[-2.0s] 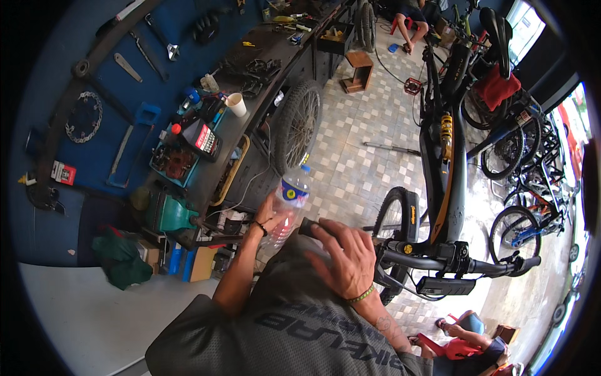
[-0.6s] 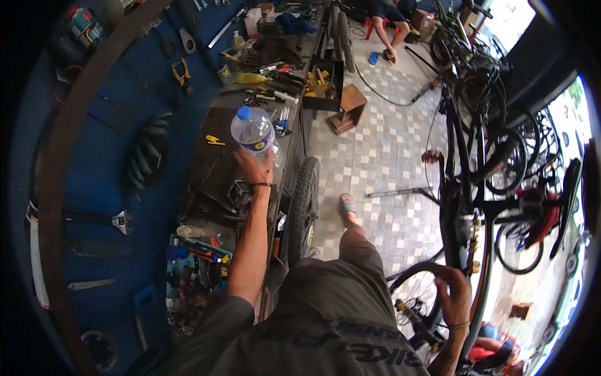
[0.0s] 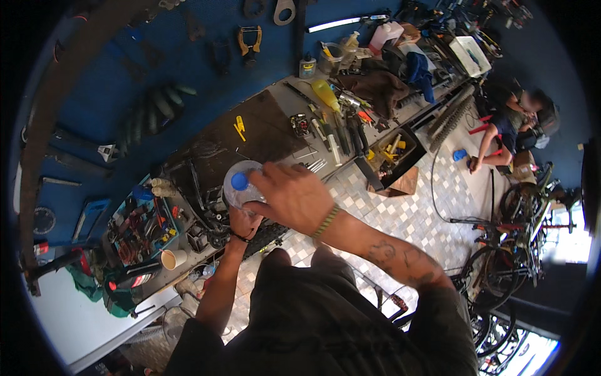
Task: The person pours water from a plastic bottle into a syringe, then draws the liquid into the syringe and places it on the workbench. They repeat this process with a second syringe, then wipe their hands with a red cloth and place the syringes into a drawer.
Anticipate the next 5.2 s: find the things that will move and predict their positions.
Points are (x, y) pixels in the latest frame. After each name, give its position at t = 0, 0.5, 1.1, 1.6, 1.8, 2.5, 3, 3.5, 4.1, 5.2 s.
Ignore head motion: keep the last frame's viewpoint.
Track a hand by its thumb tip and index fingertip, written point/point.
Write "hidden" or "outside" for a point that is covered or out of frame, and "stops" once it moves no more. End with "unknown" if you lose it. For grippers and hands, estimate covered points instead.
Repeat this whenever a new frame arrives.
clear plastic bottle with purple label: (244, 188) (247, 197) (251, 205) (256, 194) stops
blue bottle cap: (239, 181) (236, 186) (233, 180) (278, 148) stops
slim syringe with white plunger: (318, 130) (318, 130) (318, 130) (318, 130) (317, 137) (311, 178) (213, 253) (194, 229) (203, 198) (186, 212)
left hand: (264, 209)/(253, 189) (266, 208)/(253, 192) (272, 207)/(254, 199) (278, 234)/(268, 236) (314, 214)/(310, 211) (316, 177)/(302, 176) (201, 281)/(193, 279) (159, 267)/(145, 239) (145, 229)/(136, 207) (141, 234)/(125, 211)
right hand: (251, 203)/(256, 177) (242, 200)/(246, 180) (253, 190)/(240, 197) (282, 153)/(274, 148) (324, 143)/(312, 142) (323, 149)/(304, 147) (239, 191)/(229, 194) (237, 192)/(230, 197) (234, 189)/(226, 188) (235, 188)/(230, 191)

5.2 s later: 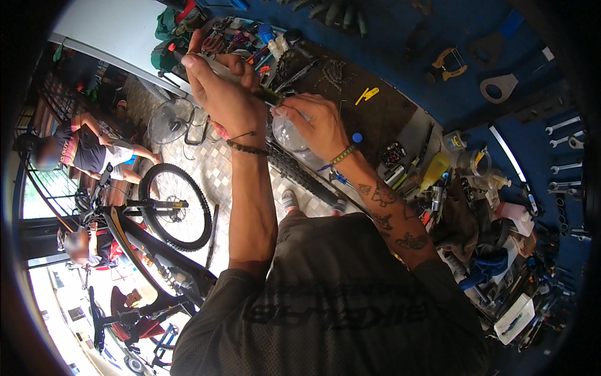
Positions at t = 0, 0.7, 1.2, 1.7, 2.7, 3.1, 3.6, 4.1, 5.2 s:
slim syringe with white plunger: (235, 78) (235, 78) (217, 78) (232, 90) (254, 92) (265, 99) (279, 111) (275, 111) (264, 100)
small yellowish syringe nozzle: hidden hidden hidden (328, 86) (384, 136) hidden hidden hidden (376, 134)
left hand: (186, 55)/(205, 31) (181, 57)/(204, 42) (159, 65)/(180, 47) (175, 74)/(223, 74) (231, 71)/(242, 40) (248, 78)/(235, 37) (258, 83)/(232, 39) (240, 79)/(228, 40) (241, 84)/(225, 55)
right hand: (283, 109)/(280, 107) (275, 106)/(273, 102) (284, 104)/(282, 99) (324, 91)/(319, 88) (382, 139)/(376, 135) (381, 140)/(375, 137) (377, 144)/(373, 139) (371, 144)/(369, 140) (376, 128)/(382, 126)

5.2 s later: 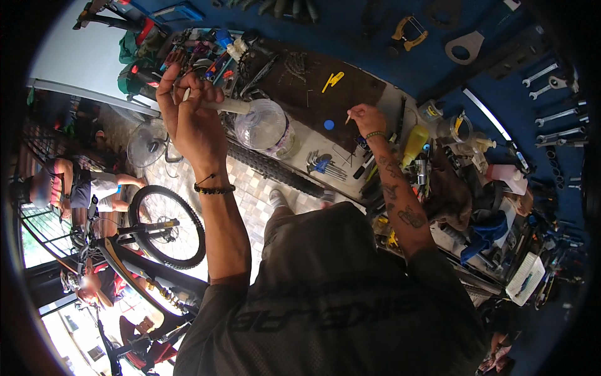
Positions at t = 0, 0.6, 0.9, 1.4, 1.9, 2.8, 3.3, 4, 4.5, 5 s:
slim syringe with white plunger: (222, 104) (233, 103) (225, 102) (218, 101) (236, 107) (171, 108) (151, 107) (159, 120) (176, 116) (196, 118)
left hand: (195, 93)/(176, 68) (203, 92)/(203, 69) (200, 95)/(205, 83) (183, 94)/(214, 79) (186, 90)/(202, 75) (133, 96)/(141, 92) (97, 93)/(112, 89) (92, 125)/(158, 100) (103, 115)/(180, 108) (150, 109)/(187, 108)
right hand: (348, 112)/(353, 109) (238, 123)/(240, 103) (238, 122)/(243, 106) (243, 122)/(248, 105) (239, 124)/(242, 105) (195, 139)/(216, 113) (188, 136)/(211, 114) (185, 137)/(175, 103) (209, 130)/(198, 107) (212, 130)/(210, 120)

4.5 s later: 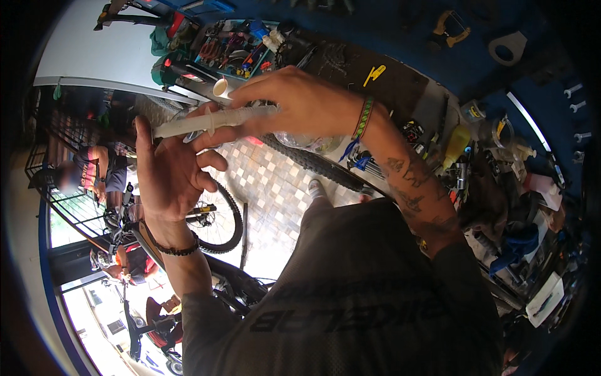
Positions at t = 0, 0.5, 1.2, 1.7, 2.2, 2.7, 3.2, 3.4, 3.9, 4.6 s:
clear plastic bottle with purple label: (308, 139) (308, 139) (301, 128) (292, 121) (445, 76) (445, 92) (446, 90) (444, 92) stops
blue bottle cap: (370, 120) (370, 120) (370, 120) (370, 120) (370, 120) (370, 120) (378, 107) (454, 65) (472, 74) (469, 70)
slim syringe with white plunger: (207, 122) (228, 120) (257, 120) (204, 136) (266, 144) (360, 99) stops
left hand: (132, 117)/(214, 106) (182, 108)/(221, 106) (216, 110)/(238, 108) (162, 152)/(179, 136) (241, 158)/(250, 150) (366, 125)/(364, 111) (376, 111)/(374, 102) (449, 71)/(446, 54) (467, 78)/(476, 67) (465, 74)/(463, 61)
right hand: (244, 130)/(232, 105) (248, 129)/(246, 117) (290, 136)/(284, 99) (281, 141)/(282, 105) (471, 60)/(471, 47) (455, 71)/(467, 57) (436, 92)/(466, 65) stops

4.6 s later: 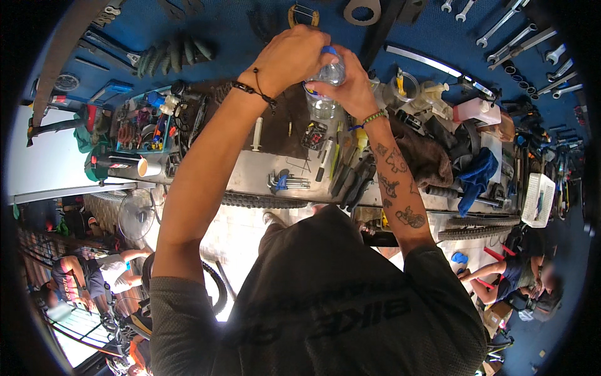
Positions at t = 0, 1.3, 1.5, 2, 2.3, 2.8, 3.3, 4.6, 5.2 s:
translucent white syringe: (435, 89) (435, 89) (435, 89) (435, 89) (430, 82) (437, 84) (476, 102) (383, 94) (328, 53)
yellow-stained syringe: hidden hidden hidden hidden hidden hidden (462, 108) (379, 101) hidden
left hand: (329, 57)/(324, 46) (215, 200)/(249, 201) (198, 191)/(214, 184) (206, 192)/(220, 193) (220, 203)/(231, 205) (220, 198)/(230, 199) (232, 190)/(243, 192) (297, 116)/(280, 98) (341, 81)/(312, 49)
right hand: (308, 89)/(333, 48) (269, 212)/(288, 189) (362, 173)/(370, 164) (429, 95)/(449, 98) (427, 84)/(438, 86) (436, 84)/(446, 87) (475, 108)/(478, 111) (392, 96)/(390, 88) (319, 62)/(332, 45)

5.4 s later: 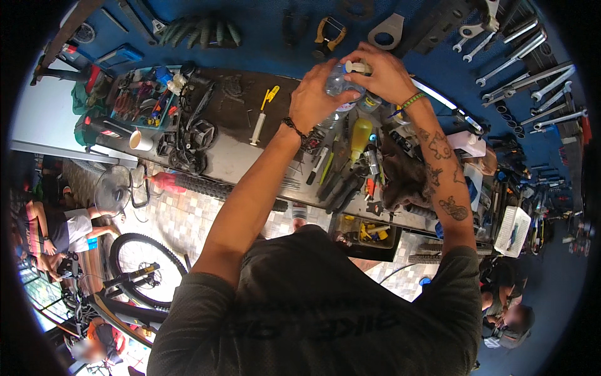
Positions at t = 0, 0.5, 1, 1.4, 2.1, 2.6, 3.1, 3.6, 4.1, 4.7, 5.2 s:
blue bottle cap: (345, 65) (343, 64) (351, 45) (366, 60) (387, 83) (354, 70) (354, 79) hidden hidden hidden hidden
translucent white syringe: (358, 68) (356, 64) (369, 48) (337, 60) (323, 41) (343, 31) (338, 43) (346, 45) (343, 54) (336, 48) (330, 44)
left hand: (356, 95)/(333, 61) (356, 95)/(331, 58) (343, 75)/(322, 45) (325, 57)/(322, 51) (313, 24)/(303, 18) (332, 2)/(345, 16) (339, 9)/(351, 17) (355, 11)/(356, 20) (341, 5)/(346, 17) (319, 4)/(317, 14) (310, 4)/(319, 9)
right hand: (347, 76)/(348, 62) (350, 72)/(351, 58) (356, 54)/(355, 34) (331, 71)/(333, 49) (370, 72)/(373, 67) (335, 63)/(341, 60) (332, 67)/(338, 66) (341, 66)/(343, 64) (341, 67)/(341, 62) (336, 67)/(337, 67) (337, 64)/(337, 62)

